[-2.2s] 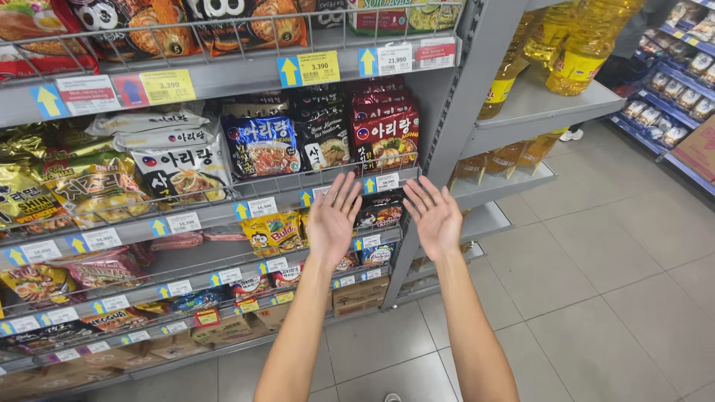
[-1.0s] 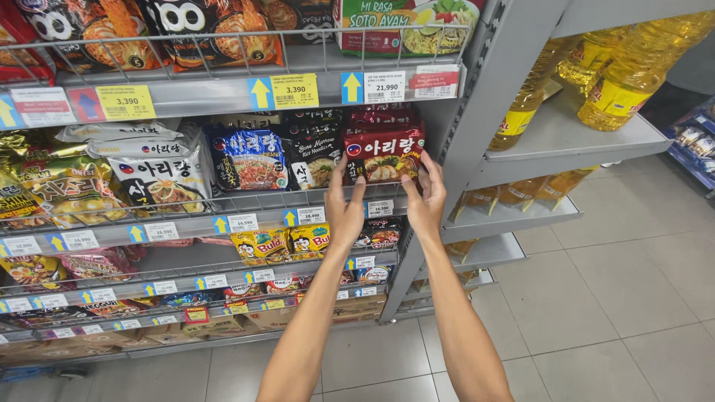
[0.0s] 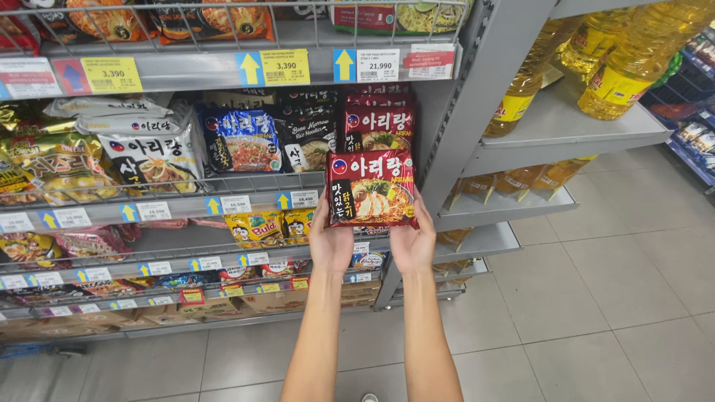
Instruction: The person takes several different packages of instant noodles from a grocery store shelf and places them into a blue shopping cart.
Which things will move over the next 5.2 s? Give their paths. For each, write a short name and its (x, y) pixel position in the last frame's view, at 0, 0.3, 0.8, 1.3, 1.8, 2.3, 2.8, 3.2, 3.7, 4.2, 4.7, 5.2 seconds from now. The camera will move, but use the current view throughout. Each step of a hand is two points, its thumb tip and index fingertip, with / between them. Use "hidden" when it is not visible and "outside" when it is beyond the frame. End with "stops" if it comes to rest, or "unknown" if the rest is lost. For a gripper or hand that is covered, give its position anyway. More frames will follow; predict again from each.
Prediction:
red Arirang instant noodle packet: (371, 189) (349, 211) (255, 255) (109, 345) outside outside outside outside outside outside outside outside
left hand: (324, 200)/(329, 184) (294, 227)/(309, 207) (190, 304)/(214, 270) outside/(65, 375) outside outside outside outside outside outside outside outside
right hand: (418, 201)/(412, 184) (415, 220)/(390, 208) (325, 240)/(302, 240) (185, 297)/(166, 306) (50, 376)/(39, 391) outside outside outside outside outside outside outside

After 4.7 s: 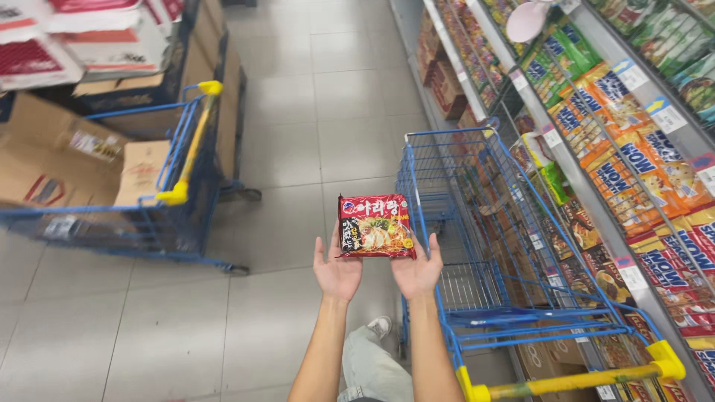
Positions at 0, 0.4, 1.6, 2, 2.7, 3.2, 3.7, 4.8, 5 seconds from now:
red Arirang instant noodle packet: (375, 227) (445, 178) (527, 226) (509, 252) (492, 273) (489, 283) stops
left hand: (320, 239)/(340, 222) (394, 175)/(416, 167) (509, 203)/(513, 208) (501, 235)/(501, 239) (490, 260)/(487, 261) (486, 275)/(483, 273) (488, 277)/(487, 274) (511, 227)/(518, 243) (524, 209)/(536, 226)
right hand: (433, 233)/(409, 227) (493, 195)/(472, 190) (545, 257)/(539, 254) (514, 272)/(514, 276) (492, 280)/(494, 292) (487, 288)/(493, 301) (491, 283)/(495, 301) (533, 297)/(527, 288) (555, 295)/(549, 280)

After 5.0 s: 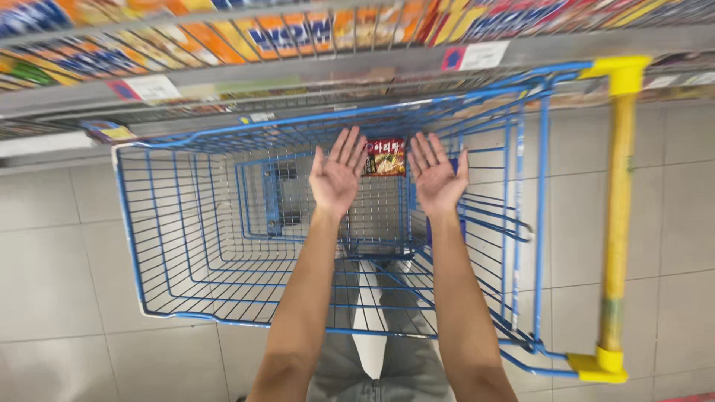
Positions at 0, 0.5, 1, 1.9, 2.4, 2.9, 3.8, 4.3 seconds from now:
left hand: (317, 146)/(345, 127) (306, 146)/(369, 103) (530, 151)/(626, 119) outside outside outside outside outside
right hand: (468, 149)/(431, 132) (628, 183)/(546, 124) outside outside outside outside outside outside

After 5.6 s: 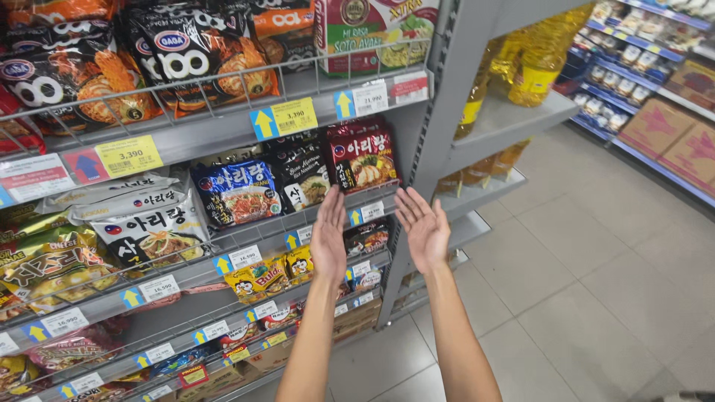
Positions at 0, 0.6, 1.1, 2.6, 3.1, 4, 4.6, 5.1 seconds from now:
red Arirang instant noodle packet: (363, 159) (364, 161) (372, 157) outside outside outside hidden hidden
left hand: (319, 211)/(331, 188) (361, 159)/(336, 160) (352, 176)/(332, 155) outside outside unknown
right hand: (439, 199)/(408, 187) (403, 154)/(398, 155) (406, 168)/(411, 147) outside outside outside unknown

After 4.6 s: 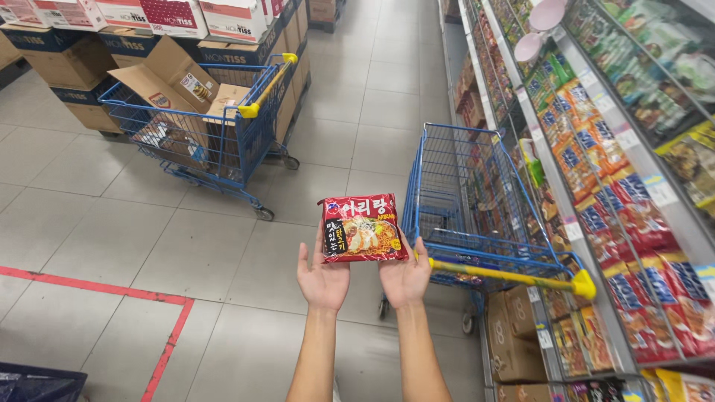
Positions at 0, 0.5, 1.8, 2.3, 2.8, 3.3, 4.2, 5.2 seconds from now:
red Arirang instant noodle packet: (361, 228) (341, 148) (419, 77) (480, 99) (515, 137) (513, 187) (472, 250) (483, 258)
left hand: (304, 247)/(322, 225) (291, 158)/(309, 146) (382, 78)/(398, 75) (446, 87)/(465, 90) (493, 111)/(508, 123) (515, 162)/(521, 171) (465, 241)/(471, 243) (468, 247)/(474, 248)
right hand: (418, 239)/(394, 223) (387, 161)/(370, 151) (453, 87)/(441, 81) (507, 115)/(501, 109) (527, 160)/(526, 159) (514, 205)/(515, 215) (474, 253)/(475, 264) (473, 259)/(481, 268)

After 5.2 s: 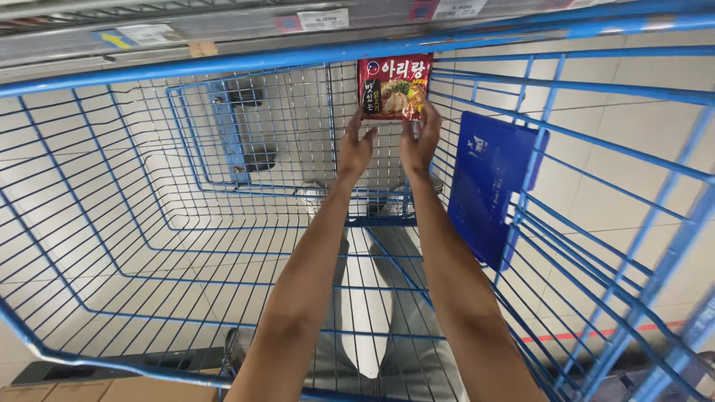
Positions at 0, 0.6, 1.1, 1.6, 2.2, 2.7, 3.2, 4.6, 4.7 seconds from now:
red Arirang instant noodle packet: (394, 87) (399, 110) (399, 110) (399, 110) (399, 110) (399, 110) hidden hidden hidden
left hand: (378, 130)/(364, 103) (312, 175)/(337, 123) unknown
right hand: (404, 115)/(422, 95) (549, 164)/(493, 106) outside outside outside outside outside outside outside

